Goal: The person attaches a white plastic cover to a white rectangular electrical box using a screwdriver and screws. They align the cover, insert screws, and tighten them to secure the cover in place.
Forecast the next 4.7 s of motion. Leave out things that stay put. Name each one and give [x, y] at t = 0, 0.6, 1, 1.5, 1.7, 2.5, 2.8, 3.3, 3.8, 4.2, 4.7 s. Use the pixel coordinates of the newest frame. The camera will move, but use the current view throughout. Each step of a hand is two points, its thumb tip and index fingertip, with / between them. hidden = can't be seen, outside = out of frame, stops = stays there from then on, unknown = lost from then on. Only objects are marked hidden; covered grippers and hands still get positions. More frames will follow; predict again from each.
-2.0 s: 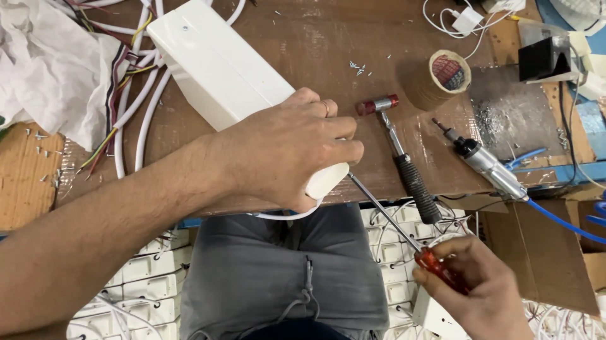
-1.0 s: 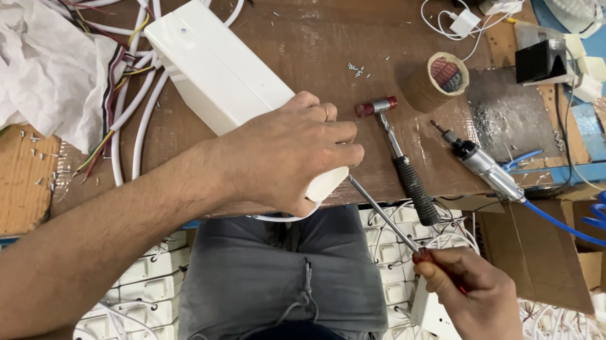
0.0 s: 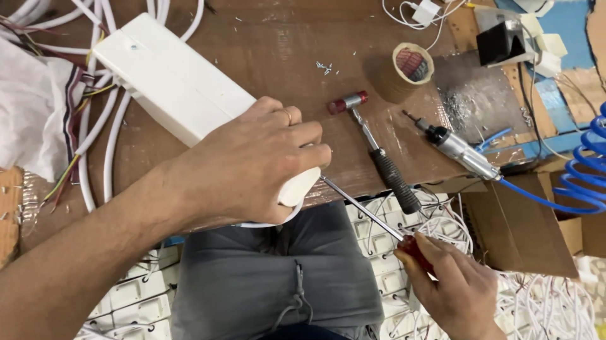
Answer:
red-handled screwdriver: [400, 238] [396, 238] [398, 244] [398, 248] [387, 248] [428, 236] [432, 244] [412, 246] [391, 241] [380, 237] [377, 239]
white rectangular electrical box with cable: [194, 104] [199, 103] [198, 105] [196, 104] [195, 105] [220, 138] stops
left hand: [287, 205]/[307, 164] [286, 202]/[309, 161] [287, 199]/[308, 163] [291, 200]/[312, 162] [292, 198]/[310, 162] [356, 238]/[367, 211] [357, 204]/[365, 169] [338, 214]/[340, 184] [326, 225]/[330, 212] [342, 246]/[345, 224] [336, 247]/[347, 228]
right hand: [403, 253]/[423, 238] [398, 257]/[417, 242] [407, 259]/[409, 263] [403, 265]/[401, 264] [403, 254]/[390, 265] [410, 256]/[409, 244] [408, 259]/[409, 246] [395, 262]/[393, 249] [375, 257]/[373, 245] [365, 254]/[364, 245] [364, 254]/[360, 243]

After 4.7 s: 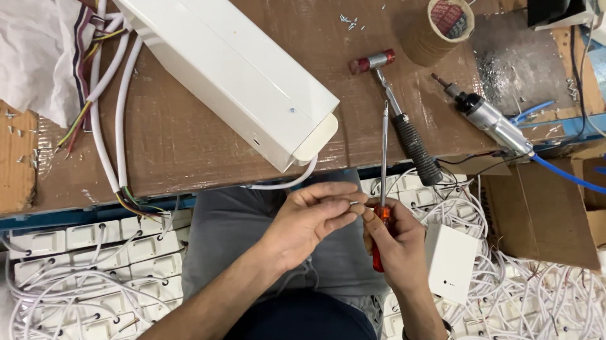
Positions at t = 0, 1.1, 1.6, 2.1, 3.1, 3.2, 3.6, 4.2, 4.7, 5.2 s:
red-handled screwdriver: [383, 200] [369, 222] [369, 228] [356, 242] [355, 248] [355, 248] [356, 251] [354, 247] [367, 240] [378, 241]
small silver screw: [355, 202] hidden hidden [294, 172] [285, 183] [285, 183] [286, 186] [286, 191] [306, 169] [316, 160]
left hand: [340, 205]/[352, 188] [308, 201]/[309, 190] [302, 195]/[306, 181] [291, 187]/[295, 175] [276, 179]/[284, 179] [276, 180]/[284, 179] [280, 200]/[281, 203] [280, 191]/[286, 183] [294, 173]/[308, 162] [308, 199]/[306, 170]
right hand: [368, 214]/[365, 205] [376, 253]/[378, 224] [376, 264]/[378, 231] [363, 275]/[365, 243] [365, 279]/[363, 250] [365, 278]/[363, 250] [369, 279]/[366, 250] [365, 280]/[363, 249] [374, 271]/[376, 242] [388, 275]/[388, 243]

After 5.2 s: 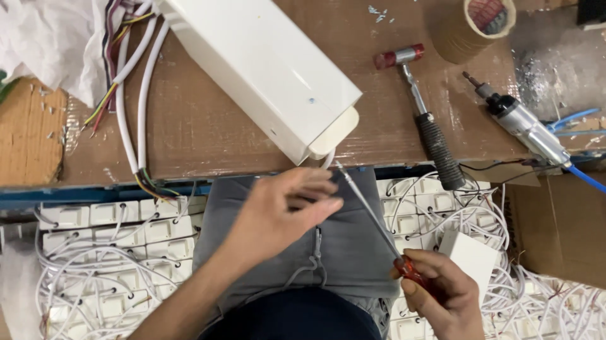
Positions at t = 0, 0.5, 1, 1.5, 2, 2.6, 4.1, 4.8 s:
red-handled screwdriver: [396, 252] [407, 252] [400, 247] [402, 247] [410, 249] [406, 247] [369, 250] [358, 242]
white rectangular electrical box with cable: [254, 57] [258, 41] [293, 49] [274, 49] [292, 62] [292, 78] [288, 69] [288, 69]
small white plastic cover: [334, 132] [349, 127] [381, 108] [367, 114] [360, 139] [340, 174] [335, 149] [336, 146]
small silver screw: [338, 164] [361, 156] [356, 151] [344, 155] [361, 155] [362, 156] [327, 164] [326, 159]
left hand: [331, 204]/[331, 174] [317, 153]/[368, 114] [347, 128]/[389, 96] [332, 139]/[376, 100] [323, 144]/[369, 128] [331, 155]/[357, 135] [313, 170]/[317, 156] [314, 168]/[319, 154]
right hand: [403, 288]/[406, 256] [411, 288]/[416, 255] [402, 281]/[409, 249] [405, 281]/[410, 249] [410, 283]/[417, 251] [409, 280]/[415, 250] [379, 280]/[377, 251] [367, 267]/[364, 240]

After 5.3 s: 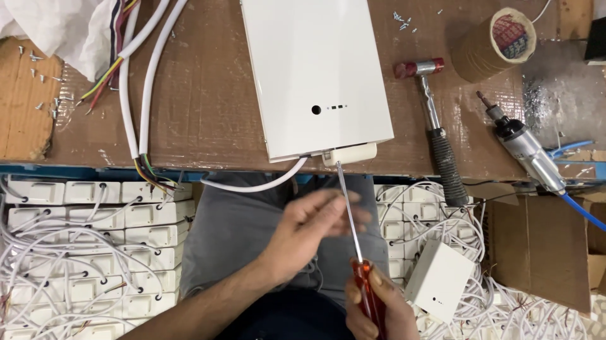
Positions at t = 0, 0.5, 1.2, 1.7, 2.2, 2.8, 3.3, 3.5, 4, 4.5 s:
red-handled screwdriver: [359, 255] [353, 254] [372, 258] [378, 252] [386, 251] [376, 256] stops
white rectangular electrical box with cable: [315, 64] [315, 64] hidden hidden [325, 71] [323, 74] [325, 73] [325, 75] [327, 74] [323, 77]
small silver screw: [339, 164] [336, 161] [343, 169] [354, 162] [354, 164] [349, 167] stops
left hand: [339, 206]/[358, 197] [346, 211]/[354, 211] unknown
right hand: [377, 275]/[350, 261] [349, 301]/[349, 270] [372, 290]/[388, 268] [374, 286]/[378, 266] [410, 264]/[383, 261] [400, 266]/[373, 275] [401, 267]/[381, 274] [385, 282]/[380, 262] [396, 267]/[366, 272] [394, 274]/[384, 278]

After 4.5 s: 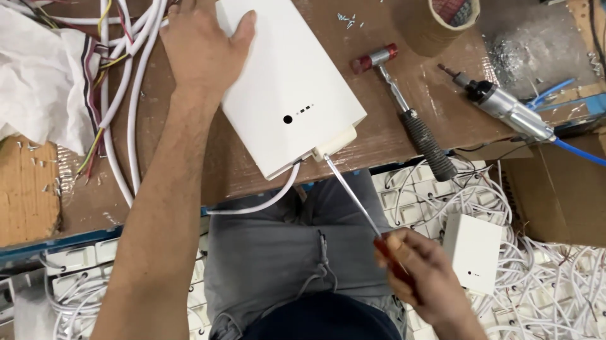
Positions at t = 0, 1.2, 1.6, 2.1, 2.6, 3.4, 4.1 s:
red-handled screwdriver: [377, 232] [381, 221] [388, 214] [386, 212] [380, 216] [393, 221] [396, 204]
small silver screw: [326, 156] [334, 146] [330, 144] [329, 144] [329, 144] [331, 146] hidden
left hand: [247, 16]/outside [246, 12]/outside [242, 14]/outside [238, 15]/outside [237, 12]/outside [242, 12]/[212, 3] [241, 13]/[210, 0]
right hand: [395, 245]/[386, 251] [399, 228]/[389, 231] [390, 234]/[407, 216] [386, 236]/[403, 217] [387, 236]/[388, 220] [403, 250]/[407, 226] [401, 229]/[405, 211]

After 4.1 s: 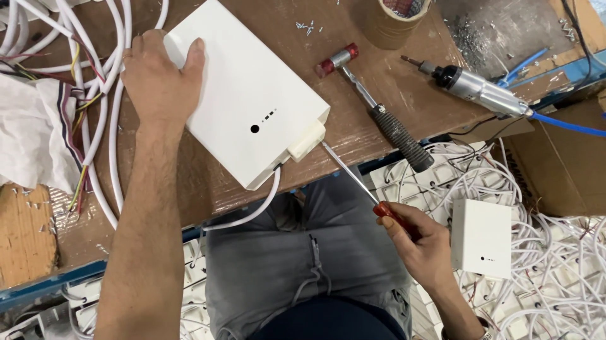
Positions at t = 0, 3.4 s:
right hand: [382, 224]/[385, 205] [380, 206]/[380, 199]

